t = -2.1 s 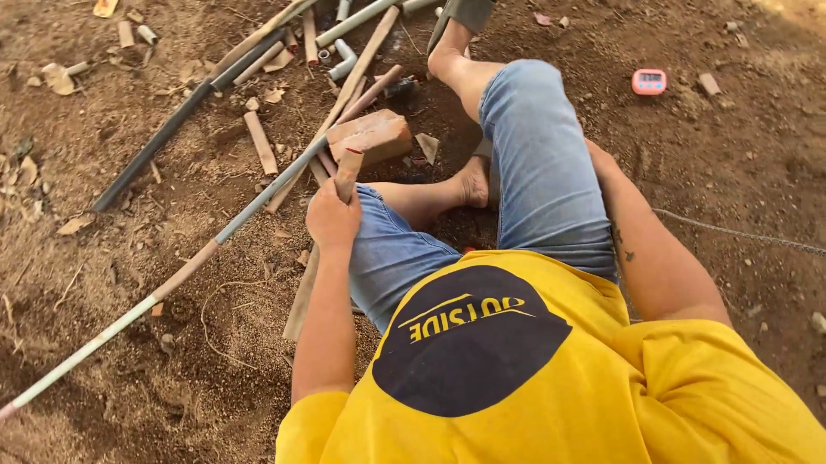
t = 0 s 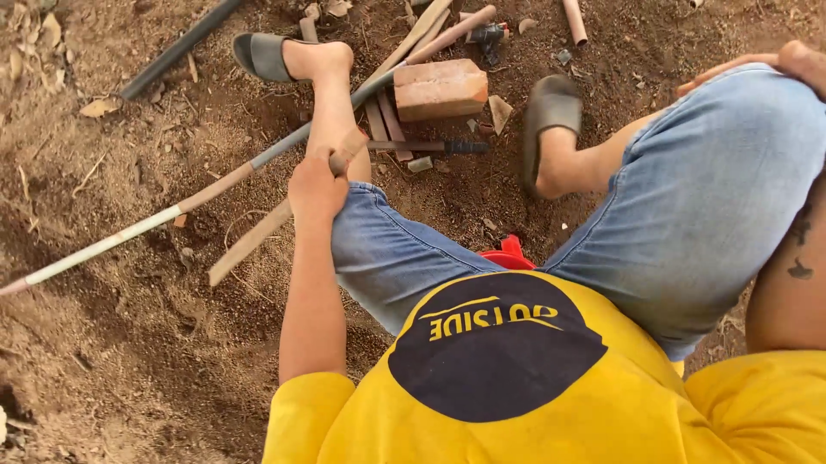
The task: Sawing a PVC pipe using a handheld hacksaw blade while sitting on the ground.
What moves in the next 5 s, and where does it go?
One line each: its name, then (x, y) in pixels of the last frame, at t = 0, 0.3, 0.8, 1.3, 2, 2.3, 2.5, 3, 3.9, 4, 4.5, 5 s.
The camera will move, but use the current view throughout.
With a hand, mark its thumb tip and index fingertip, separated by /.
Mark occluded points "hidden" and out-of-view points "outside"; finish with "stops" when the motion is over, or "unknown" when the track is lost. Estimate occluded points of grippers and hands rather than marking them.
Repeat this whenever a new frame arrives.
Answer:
dusty brown PVC pipe: (287, 210) (292, 229) (245, 249) (239, 260) (250, 266) (254, 274) (257, 280) (252, 271) (157, 185) (162, 181) (203, 184) (240, 184)
hacksaw blade with black handle: (423, 146) (423, 146) (377, 146) (367, 160) (378, 175) (381, 175) (376, 166) outside (273, 104) (284, 103) (298, 107) (298, 94)
left hand: (337, 168)/(331, 157) (334, 197)/(330, 196) (282, 221)/(277, 213) (274, 229)/(269, 223) (290, 235)/(281, 229) (293, 235)/(283, 232) (294, 237)/(286, 237) (273, 198)/(265, 211) (179, 78)/(173, 117) (185, 80)/(182, 114) (245, 88)/(234, 124) (276, 104)/(269, 125)

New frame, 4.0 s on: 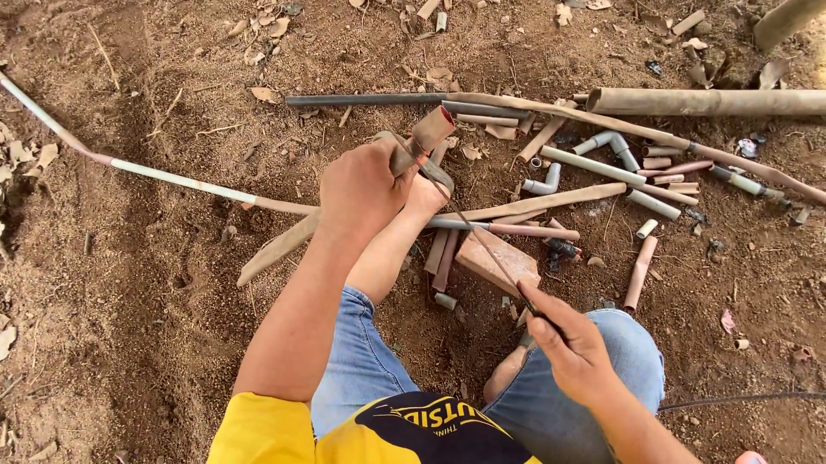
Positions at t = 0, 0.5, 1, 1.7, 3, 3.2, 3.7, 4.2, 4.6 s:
dusty brown PVC pipe: (342, 205) (360, 222) (380, 237) (366, 231) (390, 244) (391, 259) (406, 251) (394, 241) (401, 245)
hacksaw blade with black handle: (483, 242) (484, 247) (485, 233) (483, 238) (490, 232) (480, 221) (483, 221) (475, 216) (477, 218)
left hand: (410, 161)/(390, 177) (438, 188)/(411, 201) (447, 209)/(429, 215) (454, 193)/(420, 214) (464, 217)/(449, 226) (469, 225)/(451, 244) (470, 221)/(453, 243) (453, 213)/(436, 230) (459, 219)/(441, 230)
right hand: (532, 326)/(522, 288) (537, 342)/(526, 300) (541, 343)/(529, 304) (532, 337)/(522, 301) (536, 331)/(530, 297) (535, 333)/(527, 298) (534, 337)/(529, 301) stops

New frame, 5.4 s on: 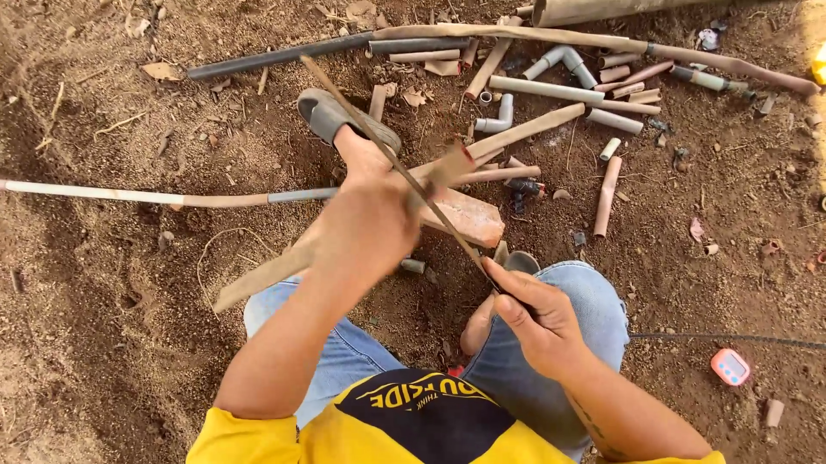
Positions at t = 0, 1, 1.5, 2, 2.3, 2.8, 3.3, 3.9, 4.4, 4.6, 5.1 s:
dusty brown PVC pipe: (338, 236) (334, 234) (377, 260) (367, 230) (324, 208) (310, 207) (331, 211) (340, 219) (363, 240) (332, 221) (333, 226)
hacksaw blade with black handle: (413, 183) (410, 190) (461, 210) (447, 194) (404, 193) (410, 211) (416, 195) (410, 192) (424, 192) (414, 201) (416, 206)
left hand: (410, 195)/(394, 216) (401, 193)/(380, 210) (461, 256)/(445, 239) (437, 204)/(430, 191) (386, 167)/(365, 174) (392, 163)/(358, 175) (380, 179)/(364, 187) (405, 180)/(375, 203) (422, 201)/(402, 214) (388, 187)/(372, 197) (385, 193)/(372, 203)
right hand: (502, 301)/(490, 264) (499, 306)/(485, 268) (516, 292)/(502, 245) (510, 303)/(492, 263) (509, 313)/(491, 273) (504, 322)/(488, 285) (504, 318)/(489, 278) (501, 318)/(486, 280) (505, 316)/(493, 276) (503, 320)/(488, 282) (505, 324)/(488, 286)

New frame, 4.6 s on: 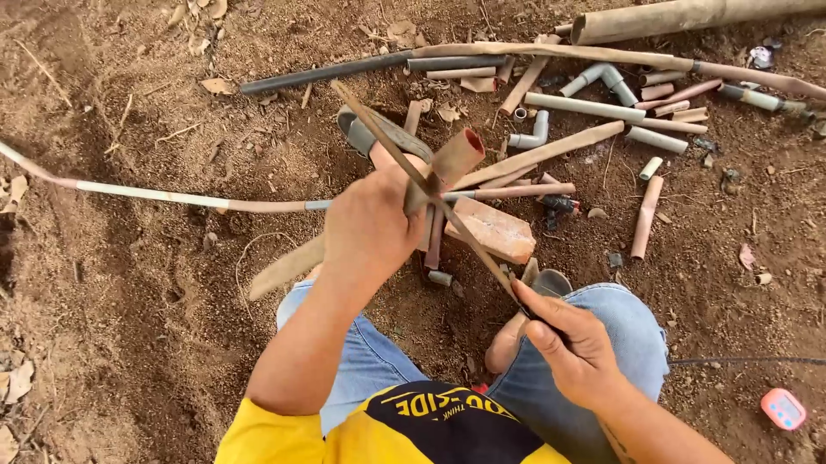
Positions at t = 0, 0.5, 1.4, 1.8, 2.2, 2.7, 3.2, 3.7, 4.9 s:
dusty brown PVC pipe: (361, 223) (363, 228) (361, 235) (400, 254) (402, 254) (457, 243) (463, 237) (450, 218) (313, 179)
hacksaw blade with black handle: (441, 206) (443, 211) (439, 205) (456, 200) (455, 217) (511, 221) (500, 209) (524, 217) (378, 157)
left hand: (416, 192)/(400, 201) (414, 197)/(400, 207) (426, 211)/(413, 212) (459, 245)/(445, 239) (460, 233)/(439, 244) (463, 258)/(452, 255) (465, 245)/(447, 252) (461, 221)/(441, 224) (324, 150)/(324, 138)
right hand: (529, 329)/(514, 290) (530, 333)/(514, 293) (529, 324)/(514, 283) (532, 322)/(523, 278) (536, 316)/(523, 276) (577, 275)/(554, 244) (554, 244)/(541, 230) (570, 264)/(561, 253) (477, 224)/(460, 190)

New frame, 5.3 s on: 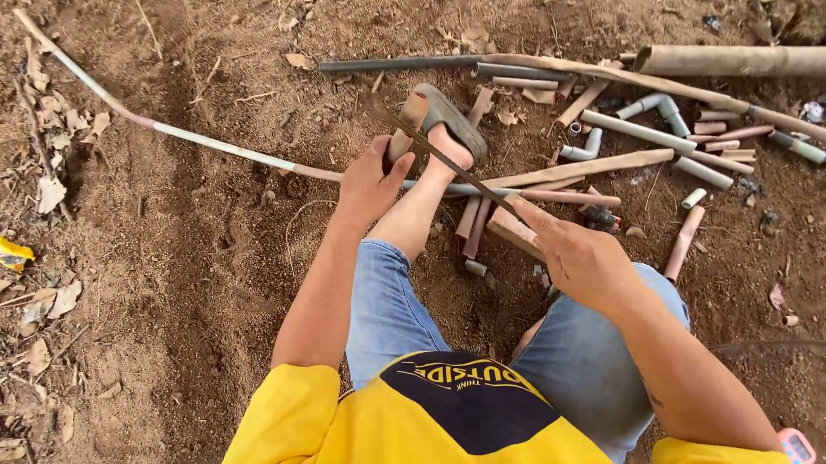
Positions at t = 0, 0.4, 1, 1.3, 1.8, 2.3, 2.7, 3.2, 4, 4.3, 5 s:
dusty brown PVC pipe: (374, 180) (365, 199) (381, 211) (374, 202) (373, 198) (374, 204) (366, 212) (394, 220) (385, 215) (364, 203) (375, 197)
hacksaw blade with black handle: (458, 170) (461, 194) (484, 217) (489, 203) (467, 189) (469, 183) (469, 179) (500, 192) (482, 171) (473, 173) (476, 168)
left hand: (410, 152)/(394, 142) (421, 157)/(401, 136) (450, 189)/(434, 194) (440, 166)/(430, 165) (442, 165)/(417, 176) (445, 169)/(424, 173) (456, 178)/(435, 178) (487, 195)/(458, 184) (470, 177)/(442, 167) (446, 167)/(424, 153) (465, 172)/(442, 162)
right hand: (544, 235)/(517, 194) (540, 278)/(504, 236) (544, 283)/(514, 241) (553, 278)/(524, 236) (556, 274)/(519, 238) (554, 270)/(518, 234) (556, 272)/(521, 232) (546, 267)/(522, 220) (545, 271)/(526, 221) (545, 274)/(526, 226) (550, 271)/(532, 223)

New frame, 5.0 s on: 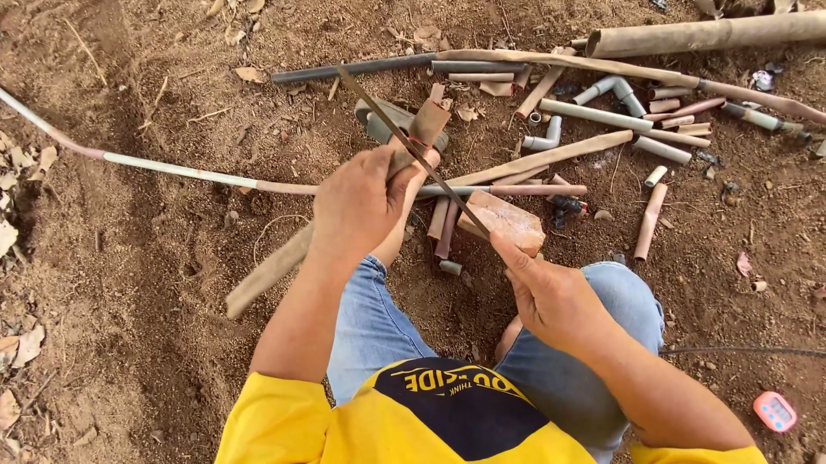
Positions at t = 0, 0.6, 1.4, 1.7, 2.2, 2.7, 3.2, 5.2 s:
dusty brown PVC pipe: (338, 217) (331, 216) (317, 212) (349, 208) (343, 208) (347, 223) (378, 230) (404, 241)
hacksaw blade with black handle: (435, 177) (434, 181) (425, 180) (428, 165) (436, 177) (438, 176) (445, 169) (451, 206)
left hand: (425, 181)/(403, 173) (446, 195)/(425, 184) (384, 168)/(375, 164) (409, 175)/(400, 174) (413, 170)/(398, 174) (430, 184)/(408, 187) (456, 204)/(431, 184) outside/(297, 423)

